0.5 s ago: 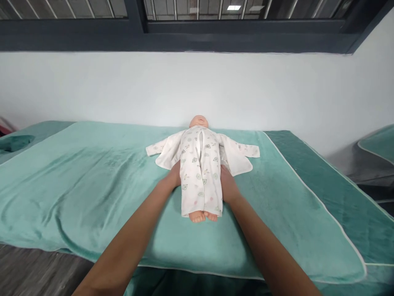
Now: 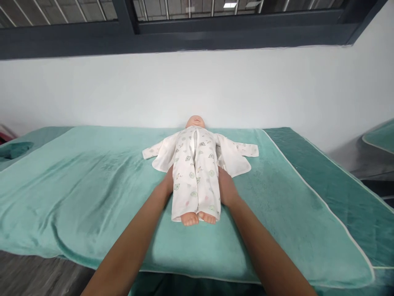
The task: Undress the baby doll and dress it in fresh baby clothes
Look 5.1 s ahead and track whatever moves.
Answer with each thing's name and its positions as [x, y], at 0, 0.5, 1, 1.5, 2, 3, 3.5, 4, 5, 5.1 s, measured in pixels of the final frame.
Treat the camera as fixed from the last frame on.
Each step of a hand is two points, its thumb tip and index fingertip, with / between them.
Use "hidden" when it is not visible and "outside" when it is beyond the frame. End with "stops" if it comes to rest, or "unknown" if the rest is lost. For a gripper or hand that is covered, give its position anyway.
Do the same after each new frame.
white printed baby shirt: [224, 150] [224, 150] [224, 150] [223, 150] [224, 152] [207, 152] [207, 153] [201, 156] [198, 160] [198, 161]
white printed baby pants: [196, 174] [193, 180] [190, 185] stops
left hand: [188, 167]/[185, 157] [183, 178]/[188, 173] [178, 184]/[185, 180] [179, 185]/[184, 178] [173, 177]/[176, 181] [171, 174]/[173, 181] [158, 172]/[159, 168] [158, 162]/[157, 165] [176, 178]/[178, 180] [174, 174]/[175, 180]

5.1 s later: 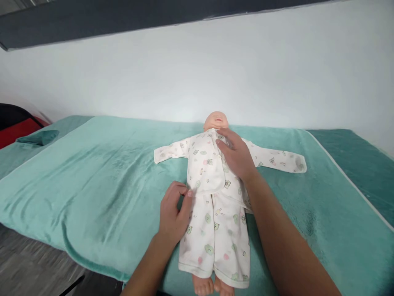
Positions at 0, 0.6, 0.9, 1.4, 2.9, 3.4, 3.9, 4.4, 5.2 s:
left hand: [188, 189]/[188, 196] [212, 130]/[216, 132] [213, 130]/[214, 131] [215, 128]/[216, 130] [211, 131]/[219, 130] [208, 141]/[217, 134] [209, 140]/[216, 131] [207, 138]/[213, 138] [216, 145]/[216, 145]
right hand: [222, 139]/[218, 132] [221, 136]/[225, 140] [224, 128]/[224, 134] [222, 128]/[221, 132] [218, 138]/[211, 136] [219, 151]/[216, 138] [218, 145]/[213, 137] [219, 145]/[220, 136] [225, 149]/[225, 150]

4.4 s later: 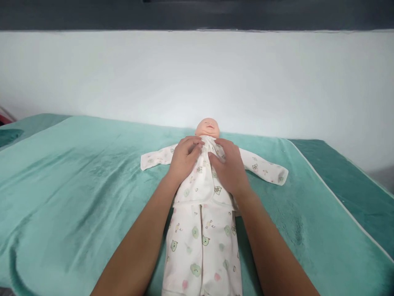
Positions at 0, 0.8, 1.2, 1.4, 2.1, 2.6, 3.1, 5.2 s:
left hand: [200, 145]/[205, 145] [208, 152]/[208, 152] [207, 149]/[207, 147] [207, 148]/[207, 148] [209, 148]/[208, 155] [209, 150]/[209, 155] [207, 154]/[208, 156] [194, 143]/[200, 141]
right hand: [211, 153]/[212, 143] [217, 157]/[217, 158] [218, 152]/[219, 157] [216, 150]/[217, 155] [211, 155]/[211, 158] stops

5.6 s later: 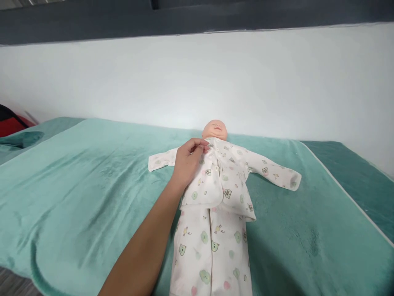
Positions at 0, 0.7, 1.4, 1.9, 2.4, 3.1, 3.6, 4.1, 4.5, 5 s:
left hand: [202, 145]/[207, 145] [216, 164]/[218, 166] [217, 166]/[214, 171] [219, 166]/[217, 173] [218, 168]/[217, 176] [214, 170]/[216, 175] [214, 171]/[215, 175] [216, 156]/[221, 165] [213, 149]/[219, 140] [214, 147]/[218, 140]

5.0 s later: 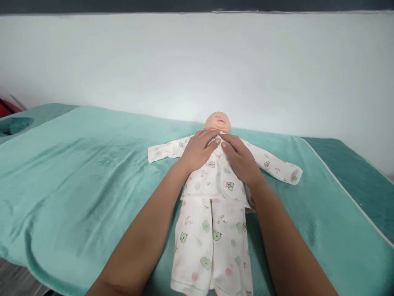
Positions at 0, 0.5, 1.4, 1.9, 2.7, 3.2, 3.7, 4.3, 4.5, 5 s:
white printed baby pants: [212, 241] [212, 241] [212, 241] [212, 241] [212, 241] [210, 249] [210, 248] stops
left hand: [219, 139]/[223, 132] [173, 156]/[169, 140] [152, 152]/[148, 138] [152, 154]/[153, 142] outside/[180, 273] [190, 292]/[190, 279] outside/[187, 280] [199, 291]/[204, 288] outside/[208, 294] outside/[193, 294]
right hand: [223, 142]/[217, 136] [259, 160]/[261, 151] [290, 169]/[291, 160] [286, 168]/[289, 160] outside/[243, 287] outside outside/[224, 285] outside outside outside

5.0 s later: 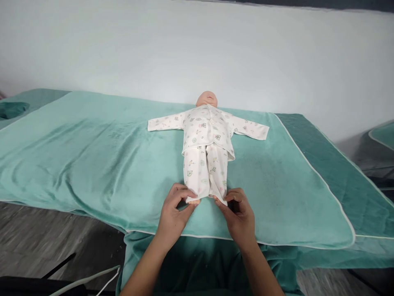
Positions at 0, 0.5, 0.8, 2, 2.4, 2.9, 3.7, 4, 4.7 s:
left hand: [195, 199]/[195, 196] [193, 199]/[193, 198] [194, 201]/[194, 195] [197, 199]/[192, 198] [194, 200]/[190, 202] [189, 201]/[192, 204] [199, 201]/[199, 192] [203, 200]/[205, 191] [184, 132]/[187, 134]
right hand: [219, 199]/[224, 201] [225, 202]/[226, 215] [217, 198]/[223, 194] [218, 201]/[222, 206] [218, 200]/[222, 208] [218, 203]/[220, 210] [217, 203]/[224, 198] [217, 203]/[224, 197] [236, 133]/[231, 138]

